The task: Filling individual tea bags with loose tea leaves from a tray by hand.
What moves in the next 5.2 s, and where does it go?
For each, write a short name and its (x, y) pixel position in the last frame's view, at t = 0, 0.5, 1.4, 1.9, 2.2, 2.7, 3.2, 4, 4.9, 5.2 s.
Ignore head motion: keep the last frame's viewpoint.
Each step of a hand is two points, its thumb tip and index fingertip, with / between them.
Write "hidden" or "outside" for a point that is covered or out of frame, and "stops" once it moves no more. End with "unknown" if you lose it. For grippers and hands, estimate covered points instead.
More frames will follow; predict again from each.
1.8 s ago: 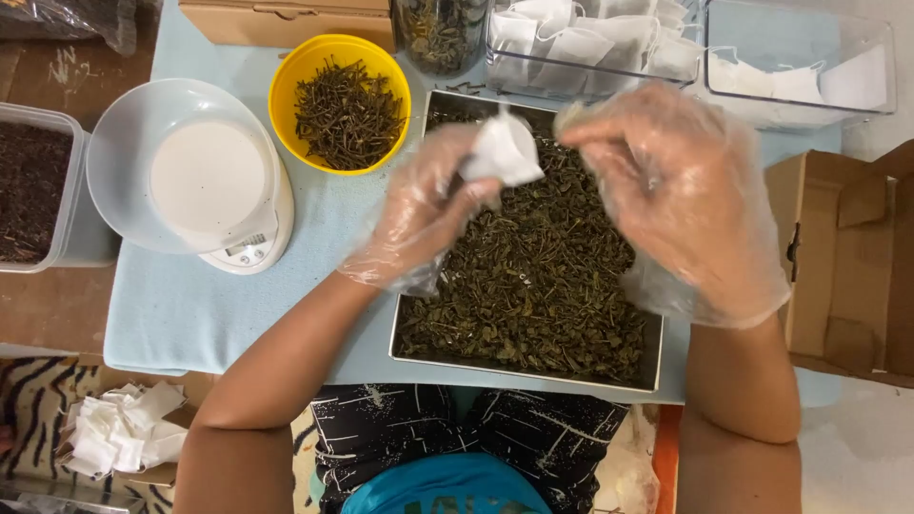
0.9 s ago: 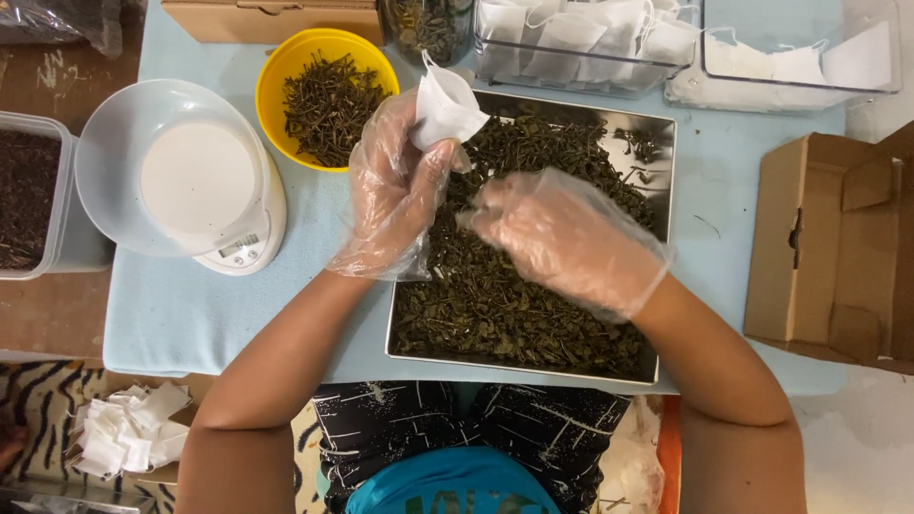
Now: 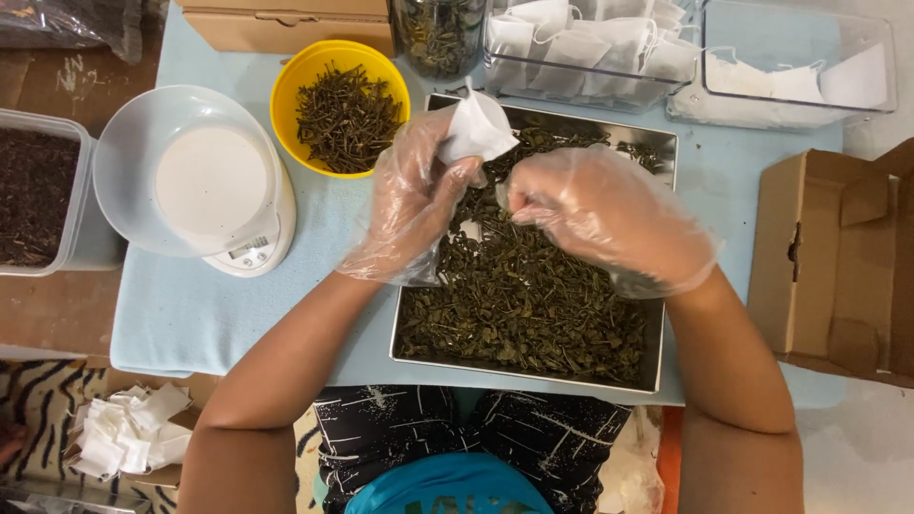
white drawstring tea bag: (478, 128) (471, 126) (501, 152) (507, 165) (506, 164) (505, 157) (502, 165) (481, 139) (508, 177) (516, 197)
left hand: (467, 150)/(469, 123) (456, 148)/(458, 122) (490, 174)/(492, 126) (495, 186)/(502, 139) (489, 179)/(498, 138) (507, 190)/(497, 140) (496, 194)/(503, 144) (448, 137)/(469, 134) (485, 175)/(509, 153) (495, 193)/(519, 175)
right hand: (541, 205)/(520, 208) (518, 229)/(506, 224) (560, 163)/(556, 147) (555, 158)/(549, 158) (553, 142)/(551, 146) (529, 150)/(530, 140) (554, 171)/(550, 195) (516, 259)/(506, 263) (597, 191)/(591, 209) (581, 200)/(590, 217)

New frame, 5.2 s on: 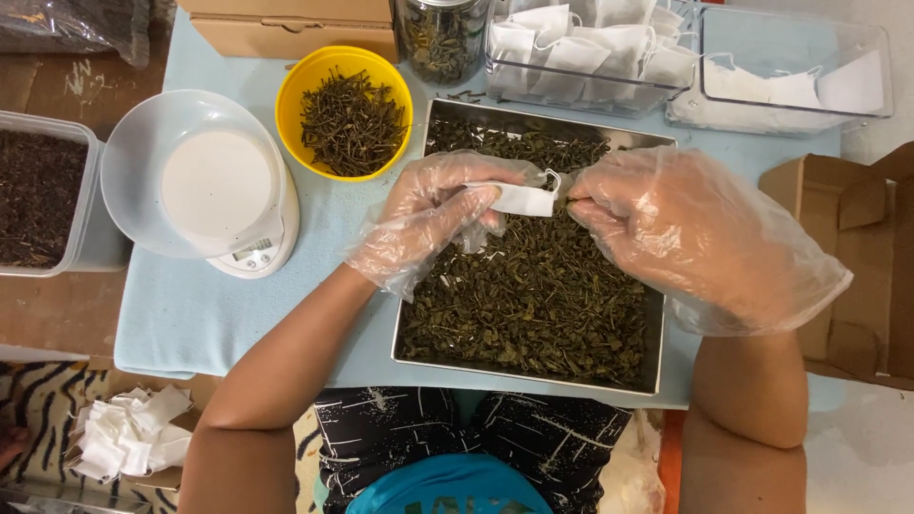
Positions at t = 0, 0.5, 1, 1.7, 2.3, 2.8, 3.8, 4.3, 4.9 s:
white drawstring tea bag: (517, 200) (503, 173) (490, 156) (499, 166) (502, 170) (498, 167) (499, 170) (478, 128) (489, 142)
left hand: (496, 196)/(520, 178) (478, 173)/(500, 153) (461, 154)/(480, 146) (472, 165)/(502, 148) (478, 178)/(500, 155) (481, 185)/(502, 156) (490, 190)/(503, 175) (456, 147)/(462, 123) (466, 159)/(478, 132)
right hand: (581, 203)/(590, 219) (568, 196)/(573, 187) (518, 252)/(511, 256) (571, 174)/(565, 168) (551, 159)/(544, 162) (510, 193)/(530, 166) (528, 178)/(524, 169) (542, 249)/(520, 242) (540, 239)/(517, 245)

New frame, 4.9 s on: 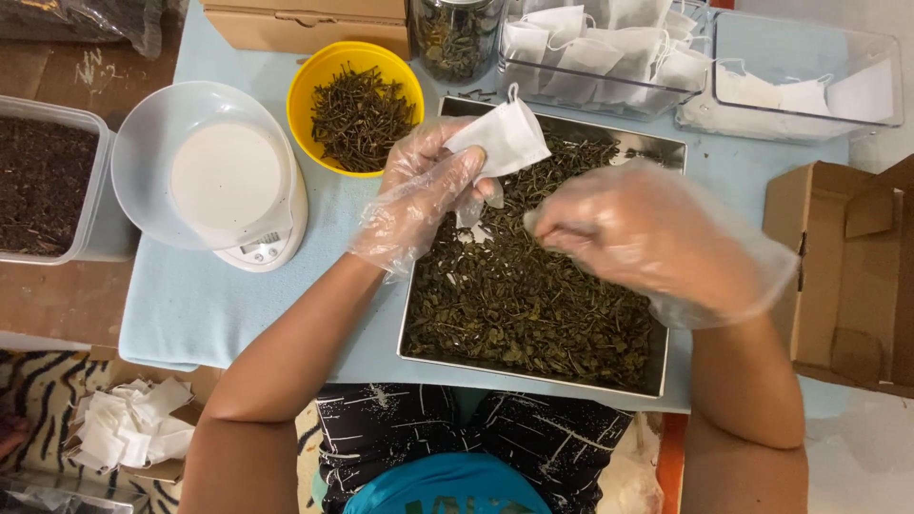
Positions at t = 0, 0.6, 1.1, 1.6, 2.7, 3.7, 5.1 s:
white drawstring tea bag: (504, 140) (521, 172) (523, 172) (511, 154) (486, 122) (517, 174) (517, 165)
left hand: (481, 155)/(493, 129) (500, 186)/(521, 152) (499, 187)/(522, 154) (489, 175)/(499, 141) (471, 147)/(476, 133) (502, 192)/(521, 150) (499, 185)/(515, 149)
right hand: (552, 238)/(529, 244) (566, 189)/(569, 165) (569, 164)/(571, 147) (577, 144)/(562, 133) (496, 275)/(481, 257) (561, 174)/(578, 165) (565, 158)/(553, 152)

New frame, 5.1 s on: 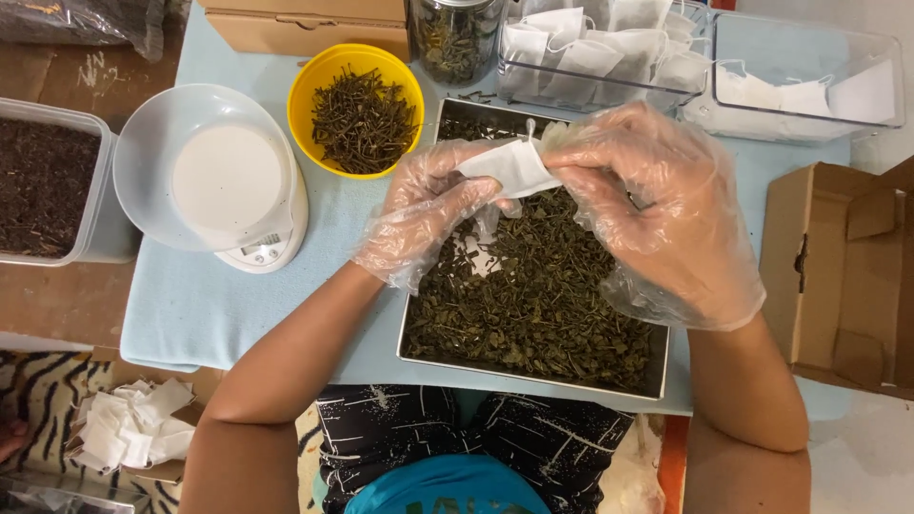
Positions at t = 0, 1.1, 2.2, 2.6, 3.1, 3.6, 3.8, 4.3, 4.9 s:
white drawstring tea bag: (514, 168) (520, 200) (518, 196) (520, 193) (510, 207) (245, 157) (233, 177) (242, 178) (242, 178)
left hand: (497, 189)/(513, 152) (508, 198)/(521, 172) (519, 210)/(523, 196) (514, 204)/(516, 195) (508, 201)/(516, 203) (211, 121)/(234, 141) (206, 152)/(200, 166) (174, 130)/(166, 123) (190, 125)/(170, 123)
right hand: (561, 162)/(549, 155) (568, 186)/(551, 201) (543, 176)/(557, 186) (512, 210)/(534, 156) (519, 206)/(528, 170) (535, 180)/(534, 157) stops

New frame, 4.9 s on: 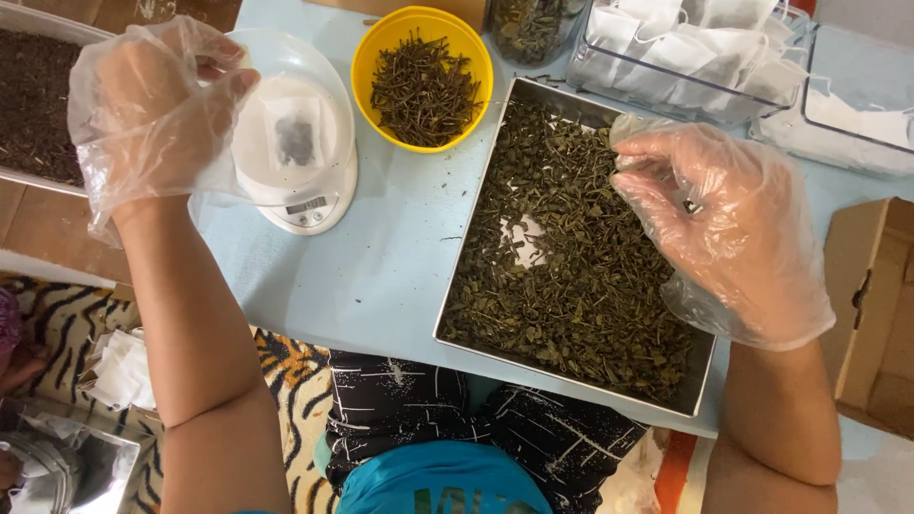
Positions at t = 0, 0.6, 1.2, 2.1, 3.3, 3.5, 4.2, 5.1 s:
white drawstring tea bag: (294, 134) (294, 134) (298, 139) (303, 158) (727, 127) (868, 46) (756, 25) hidden
left hand: (250, 72)/(230, 68) (256, 67)/(239, 64) (315, 131)/(258, 94) (296, 133)/(294, 139) (587, 177)/(606, 139) (566, 168)/(583, 144) (553, 170)/(574, 160) (551, 159)/(574, 150)
right hand: (615, 173)/(621, 149) (618, 177)/(627, 154) (622, 192)/(624, 160) (625, 198)/(622, 169) (779, 100)/(722, 116) outside/(912, 13) (772, 46)/(778, 30) (787, 30)/(735, 17)

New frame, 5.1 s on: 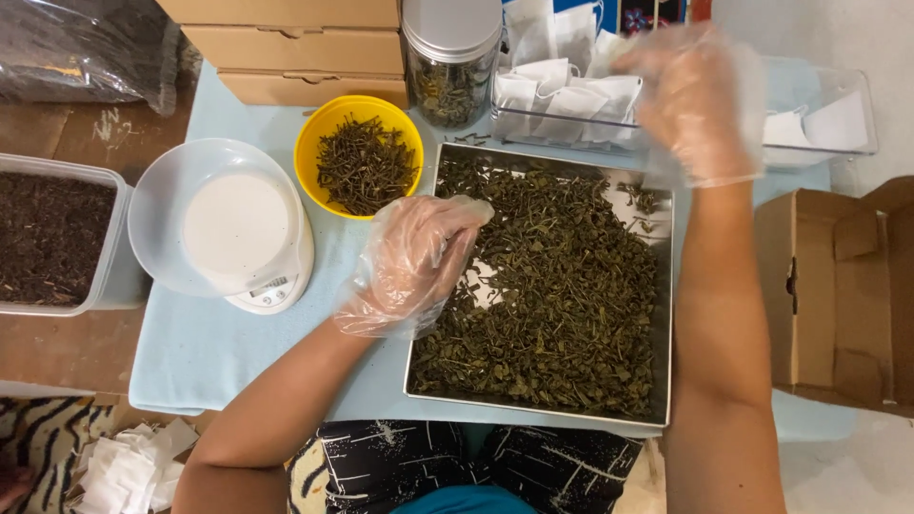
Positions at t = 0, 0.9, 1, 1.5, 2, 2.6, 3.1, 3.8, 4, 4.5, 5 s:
white drawstring tea bag: hidden hidden hidden hidden hidden (731, 112) (788, 48) (514, 257) (513, 261) (492, 212) (503, 207)
left hand: (470, 216)/(482, 208) (471, 221)/(482, 212) (471, 221)/(483, 212) (472, 222)/(482, 213) (475, 221)/(484, 212) (476, 219)/(486, 209) (476, 224)/(485, 215) (496, 242)/(497, 235) (493, 253)/(496, 251) (486, 242)/(485, 236) (494, 246)/(490, 247)
right hand: (660, 70)/(614, 66) (704, 130)/(710, 119) (718, 126)/(718, 123) (695, 132)/(707, 121) (696, 130)/(708, 122) (716, 106)/(727, 93) (802, 192)/(888, 12) (542, 260)/(542, 251) (542, 252)/(536, 245) (530, 211)/(531, 215) (510, 262)/(501, 253)

